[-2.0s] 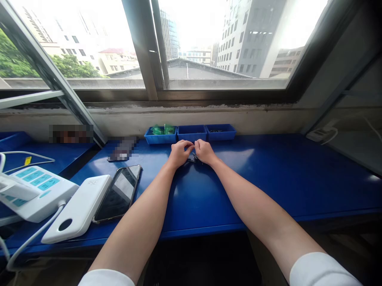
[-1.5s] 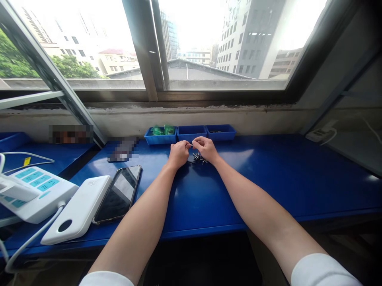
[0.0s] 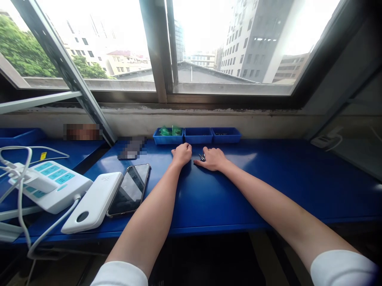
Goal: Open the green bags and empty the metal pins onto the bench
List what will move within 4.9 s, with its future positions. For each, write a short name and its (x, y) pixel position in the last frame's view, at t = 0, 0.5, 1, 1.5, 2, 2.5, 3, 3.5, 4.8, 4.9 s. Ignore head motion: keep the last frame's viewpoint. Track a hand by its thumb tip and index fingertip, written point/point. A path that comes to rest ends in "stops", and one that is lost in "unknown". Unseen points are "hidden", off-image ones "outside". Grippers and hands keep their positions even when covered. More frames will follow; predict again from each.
metal pin: hidden hidden hidden hidden hidden (205, 148) (202, 146) (205, 140) hidden hidden
left hand: (190, 145)/(191, 150) (190, 148)/(193, 149) (189, 153)/(193, 151) (195, 158)/(194, 157) (193, 154)/(194, 155) (197, 155)/(197, 154) (198, 149)/(199, 151) (192, 145)/(194, 142) (195, 156)/(195, 158) (195, 155)/(195, 157)
right hand: (195, 162)/(204, 154) (194, 153)/(199, 152) (209, 152)/(207, 150) (201, 167)/(204, 163) (204, 147)/(202, 147) (204, 144)/(208, 150) (202, 142)/(207, 154) (210, 140)/(208, 140) (199, 154)/(198, 153) (199, 151)/(198, 152)

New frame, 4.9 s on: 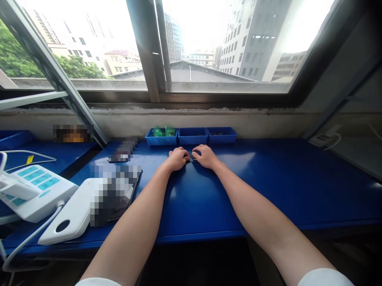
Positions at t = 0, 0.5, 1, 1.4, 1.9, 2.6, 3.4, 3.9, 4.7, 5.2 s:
metal pin: hidden (194, 148) (193, 147) (197, 144) (203, 140) hidden hidden hidden hidden hidden
metal pin: hidden hidden hidden hidden hidden hidden (193, 150) (194, 148) (196, 142) (213, 130)
left hand: (189, 157)/(189, 159) (192, 152)/(192, 151) (188, 149)/(191, 152) (189, 148)/(189, 140) (186, 152)/(189, 147) (192, 156)/(193, 156) (192, 151)/(193, 152) (191, 150)/(194, 150) (190, 147)/(190, 141) (200, 157)/(196, 149)
right hand: (193, 153)/(192, 153) (195, 146)/(195, 152) (195, 145)/(196, 147) (201, 144)/(200, 144) (206, 146)/(202, 141) (199, 150)/(198, 145) (195, 151)/(193, 152) (197, 147)/(196, 149) (203, 145)/(200, 142) (209, 145)/(213, 132)

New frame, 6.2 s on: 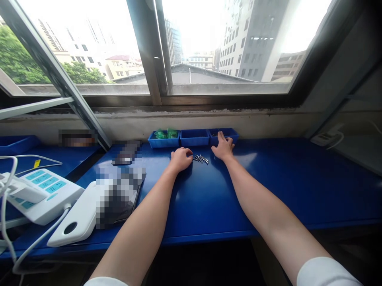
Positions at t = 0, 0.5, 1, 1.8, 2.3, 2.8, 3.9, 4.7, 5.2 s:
metal pin: hidden hidden (194, 149) (198, 150) (202, 147) (200, 146) hidden hidden hidden
left hand: (192, 156)/(193, 156) (193, 157)/(194, 159) (192, 151)/(194, 150) (186, 148)/(187, 145) (196, 158)/(200, 156) (193, 153)/(195, 149) (195, 157)/(196, 156) (193, 153)/(191, 155) (194, 150)/(194, 152)
right hand: (214, 146)/(219, 132) (212, 148)/(217, 132) (197, 153)/(195, 149) (202, 152)/(199, 151) (206, 149)/(203, 149) (207, 150)/(202, 148) (200, 158)/(199, 158) (196, 157)/(195, 153) (198, 151)/(197, 153)

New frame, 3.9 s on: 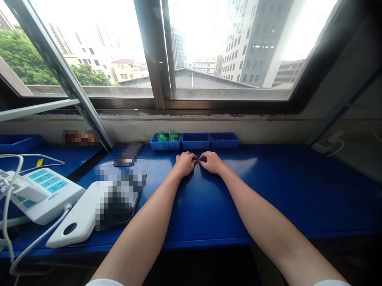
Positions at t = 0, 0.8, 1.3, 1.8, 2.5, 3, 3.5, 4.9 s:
metal pin: hidden (195, 157) (198, 154) (198, 152) (210, 138) hidden hidden hidden
left hand: (196, 160)/(197, 160) (194, 157)/(192, 159) (196, 153)/(195, 155) (196, 154)/(198, 154) (192, 158)/(190, 152) (196, 158)/(196, 156) (198, 162)/(198, 160) (196, 153)/(198, 154)
right hand: (201, 162)/(200, 161) (197, 160)/(196, 156) (199, 155)/(198, 156) (199, 154)/(198, 153) (211, 146)/(210, 138) (205, 151)/(202, 145) (202, 158)/(201, 159) (201, 148)/(202, 151)

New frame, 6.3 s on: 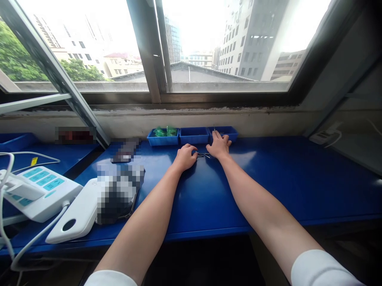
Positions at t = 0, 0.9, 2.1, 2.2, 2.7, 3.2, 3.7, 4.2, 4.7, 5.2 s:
metal pin: hidden (196, 151) (197, 147) (197, 146) (201, 142) (216, 130) hidden hidden hidden hidden
left hand: (197, 152)/(198, 151) (195, 152)/(196, 154) (194, 146)/(195, 152) (194, 146)/(195, 149) (189, 144)/(188, 142) (194, 149)/(193, 148) (202, 157)/(196, 151) (199, 156)/(194, 151) (196, 155)/(194, 157) (196, 149)/(197, 150)
right hand: (208, 145)/(212, 132) (199, 152)/(197, 150) (202, 145)/(199, 146) (202, 145)/(200, 145) (206, 145)/(202, 142) (217, 141)/(217, 131) (213, 140)/(216, 135) (207, 145)/(205, 144) (203, 153)/(203, 154) (199, 151)/(198, 151)

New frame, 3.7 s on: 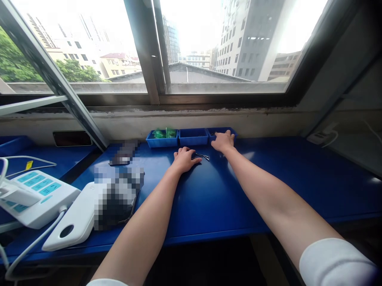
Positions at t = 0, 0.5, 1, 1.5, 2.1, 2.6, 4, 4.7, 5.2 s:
left hand: (201, 158)/(196, 152) (199, 158)/(194, 153) (196, 156)/(194, 158) (196, 151)/(196, 152) (194, 150)/(197, 151) (194, 150)/(197, 151) (195, 155)/(196, 154) (192, 149)/(193, 154) (196, 149)/(196, 149)
right hand: (213, 142)/(216, 136) (206, 147)/(205, 145) (203, 155)/(203, 156) (199, 152)/(197, 153) (200, 149)/(199, 153) (200, 151)/(197, 149) (204, 148)/(201, 148) (198, 151)/(197, 153) (200, 146)/(202, 156)

